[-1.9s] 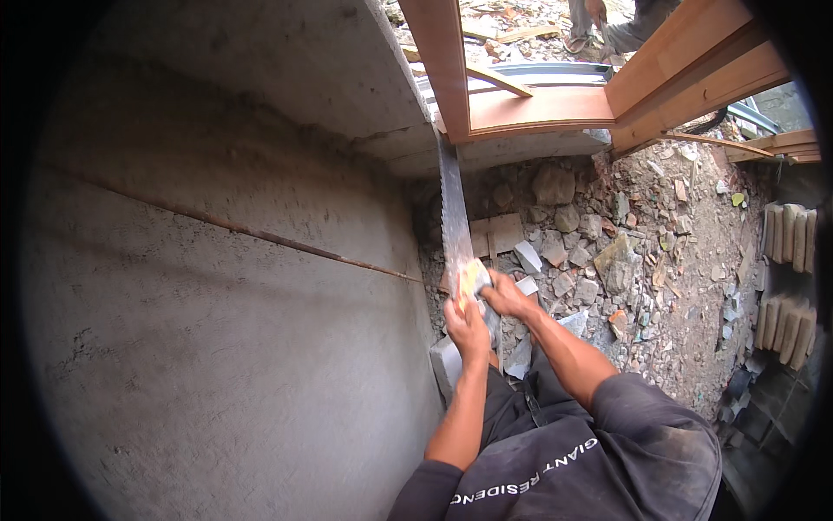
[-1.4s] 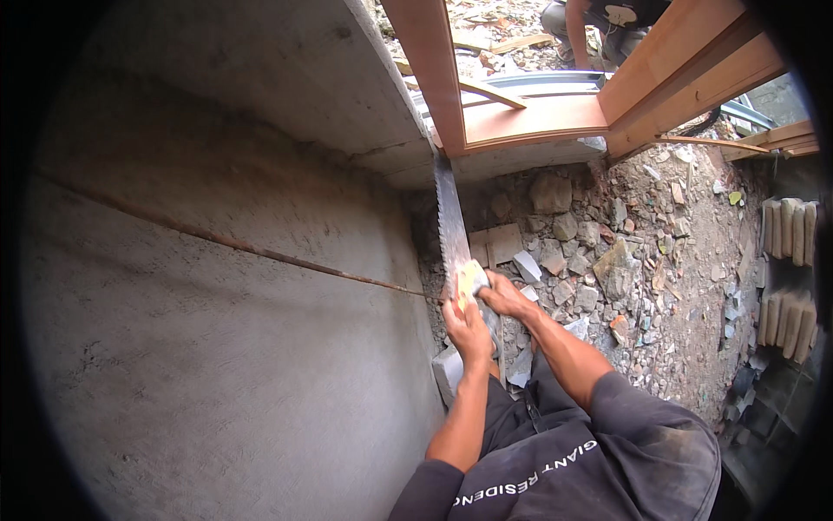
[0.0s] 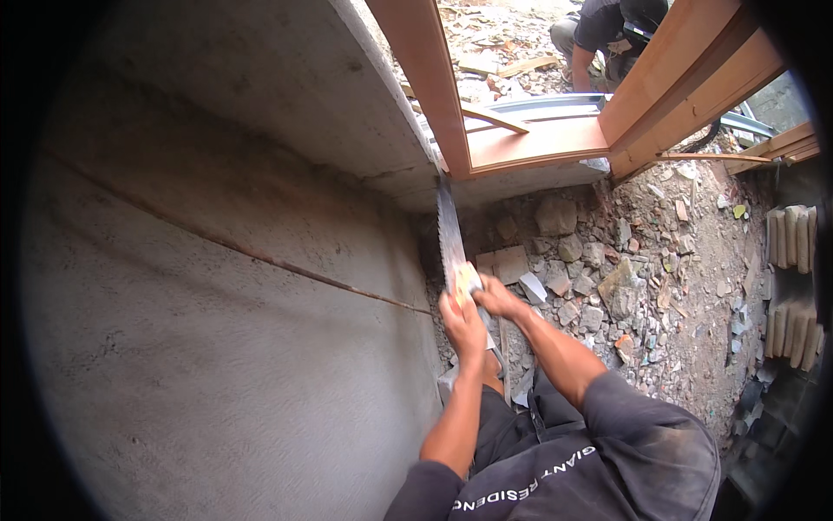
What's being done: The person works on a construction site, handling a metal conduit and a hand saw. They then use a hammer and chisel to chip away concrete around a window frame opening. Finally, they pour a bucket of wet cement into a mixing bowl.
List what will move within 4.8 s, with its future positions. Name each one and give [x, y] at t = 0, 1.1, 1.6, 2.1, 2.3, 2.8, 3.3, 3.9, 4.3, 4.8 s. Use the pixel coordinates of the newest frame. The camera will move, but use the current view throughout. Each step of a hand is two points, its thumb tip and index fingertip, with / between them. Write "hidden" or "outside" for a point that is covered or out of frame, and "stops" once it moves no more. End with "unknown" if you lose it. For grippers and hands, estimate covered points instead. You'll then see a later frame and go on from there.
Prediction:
hand saw with orange and black handle: [453, 254] [448, 261] [439, 247] [440, 245] [439, 248] [442, 257] [466, 324] [454, 324] [482, 334] [497, 350]
left hand: [466, 300]/[451, 292] [459, 304]/[442, 296] [451, 292]/[434, 286] [454, 290]/[437, 283] [458, 299]/[440, 291] [460, 316]/[440, 308] [474, 412]/[458, 402] [463, 408]/[455, 402] [494, 401]/[474, 381] [476, 373]/[463, 365]
right hand: [472, 293]/[465, 286] [466, 298]/[457, 289] [458, 290]/[450, 284] [460, 286]/[453, 281] [461, 291]/[453, 285] [463, 305]/[451, 297] [486, 396]/[479, 389] [470, 383]/[473, 381] [477, 354]/[483, 370] [602, 407]/[602, 410]

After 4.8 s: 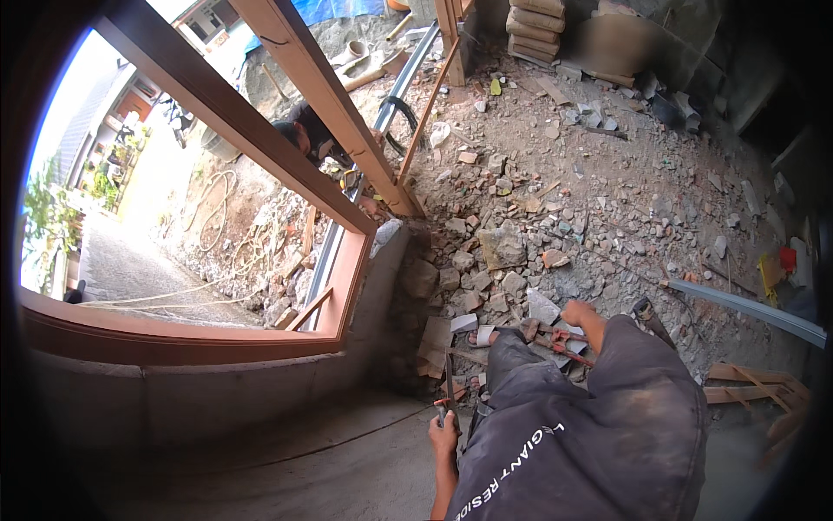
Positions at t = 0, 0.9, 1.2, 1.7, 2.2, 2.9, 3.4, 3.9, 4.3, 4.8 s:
hand saw with orange and black handle: [449, 388] [445, 388] [449, 388] [451, 384] [460, 342] [493, 299] [494, 336] [463, 374] [438, 371] [420, 363]
left hand: [453, 410]/[448, 414] [439, 412]/[435, 417] [442, 408]/[439, 413] [447, 404]/[444, 411] [466, 352]/[459, 363] [499, 299]/[486, 316] [504, 345]/[509, 353] [483, 387]/[485, 391] [454, 386]/[455, 391] [438, 381]/[436, 387]
right hand: [563, 316]/[571, 314] [559, 361]/[566, 364] [579, 370]/[585, 371] [581, 374]/[585, 375] [607, 284]/[611, 291] [636, 217]/[640, 225] [569, 204]/[573, 207] [541, 276]/[549, 266] [514, 282]/[523, 273] [515, 280]/[519, 274]

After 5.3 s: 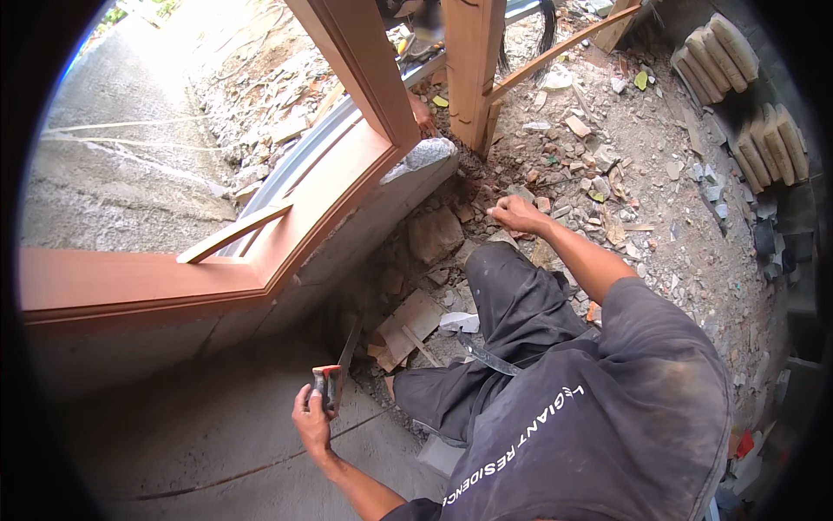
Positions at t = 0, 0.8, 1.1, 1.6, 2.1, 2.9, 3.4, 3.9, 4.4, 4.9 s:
hand saw with orange and black handle: [340, 369] [321, 363] [315, 364] [315, 366] [329, 389] [353, 366] stops
hatchet-style hammer with dark handle: hidden [459, 146] [459, 146] [459, 146] [446, 150] [479, 225] [346, 337] [271, 312] [282, 355] [265, 318]
left hand: [314, 394]/[311, 388] [258, 382]/[264, 379] [253, 385]/[260, 383] [255, 388]/[261, 386] [281, 409]/[289, 406] [322, 414]/[323, 411] stops
right hand: [490, 214]/[500, 222] [413, 262]/[416, 259] [410, 260]/[413, 258] [446, 196]/[447, 195] [457, 161]/[463, 166] [487, 224]/[478, 215] [391, 354]/[365, 329] [291, 322]/[295, 306] [293, 351]/[297, 331] [285, 326]/[299, 310]

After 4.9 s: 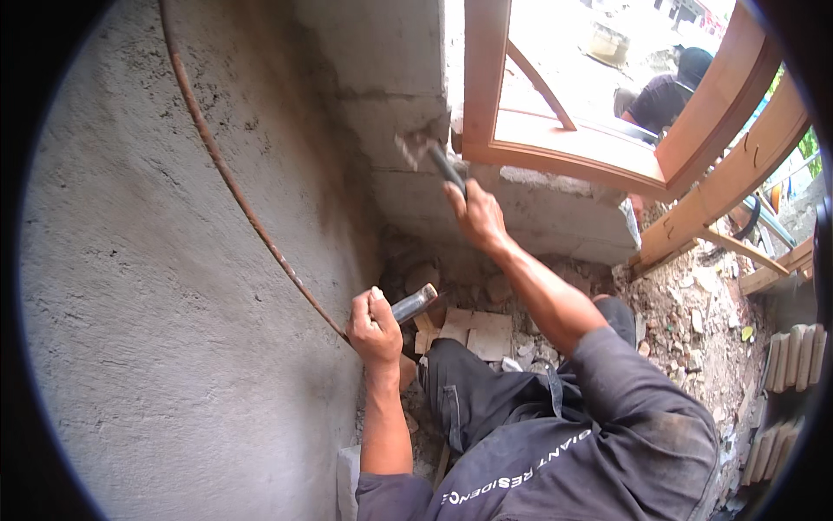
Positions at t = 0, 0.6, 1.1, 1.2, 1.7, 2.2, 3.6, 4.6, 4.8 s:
hand saw with orange and black handle: [424, 298] [428, 285] [389, 195] [394, 218] stops
hatchet-style hammer with dark handle: [441, 164] [459, 178] [540, 315] [545, 312] [555, 302] [554, 307] [511, 259] [452, 163] [432, 204]
left hand: [374, 293]/[376, 296] [383, 270]/[381, 272] [448, 124]/[430, 125] [451, 121]/[430, 123] [448, 132]/[434, 134] [446, 129]/[432, 127] [441, 211]/[423, 198] [473, 324]/[462, 316] [470, 328]/[458, 320]
right hand: [449, 190]/[468, 199] [465, 212]/[477, 219] [538, 331]/[544, 332] [542, 330]/[548, 333] [551, 323]/[554, 330] [552, 326]/[553, 333] [516, 283]/[521, 286] [453, 191]/[463, 204] [439, 212]/[451, 218]

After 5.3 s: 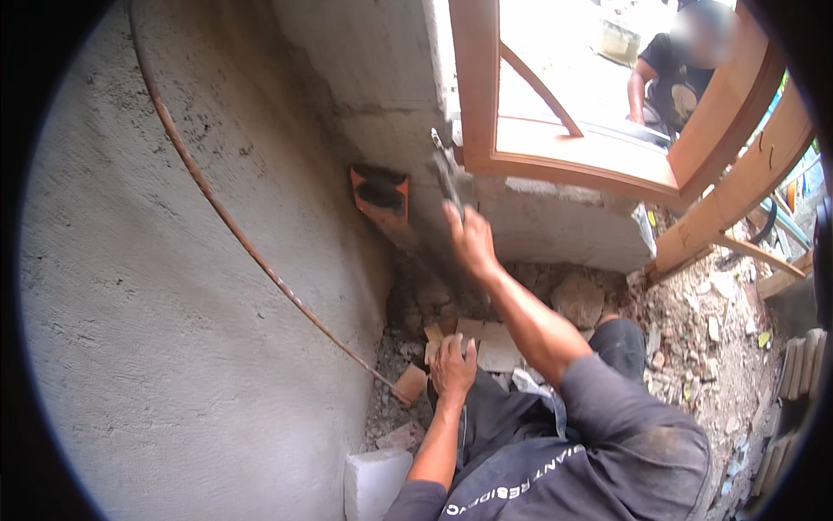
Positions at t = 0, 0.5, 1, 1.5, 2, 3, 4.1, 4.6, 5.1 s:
hatchet-style hammer with dark handle: [449, 185] [445, 199] [458, 174] [451, 174] [452, 221] [455, 181] [476, 238] [561, 320] [560, 320]
left hand: [472, 344]/[460, 335] [473, 346]/[462, 338] [474, 348]/[462, 340] [474, 349]/[461, 342] [471, 352]/[459, 347] [467, 366]/[456, 359] [460, 333]/[455, 327] [441, 127]/[452, 133] [444, 125]/[452, 127]
right hand: [447, 213]/[459, 226] [448, 218]/[458, 230] [457, 202]/[462, 221] [454, 200]/[459, 218] [460, 234]/[464, 248] [452, 209]/[459, 215] [468, 259]/[469, 261] [555, 339]/[558, 343] [557, 340]/[561, 349]

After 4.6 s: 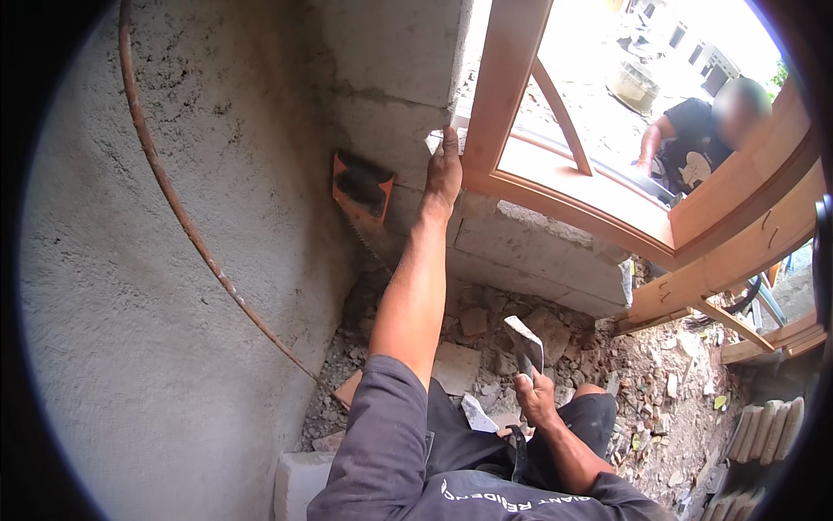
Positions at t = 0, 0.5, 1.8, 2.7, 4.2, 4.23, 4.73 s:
hatchet-style hammer with dark handle: [526, 358] [524, 357] [514, 359] [506, 361] [458, 182] [450, 168] [418, 241]
left hand: [447, 131]/[455, 139] [451, 129]/[457, 133] [445, 129]/[458, 133] [447, 137]/[452, 142] [415, 403]/[407, 393] [417, 402]/[409, 393] [423, 397]/[418, 387]
right hand: [517, 377]/[518, 381] [518, 378]/[520, 387] [517, 381]/[518, 385] [512, 381]/[513, 386] [438, 196]/[430, 215] [438, 186]/[429, 207] [398, 259]/[405, 268]

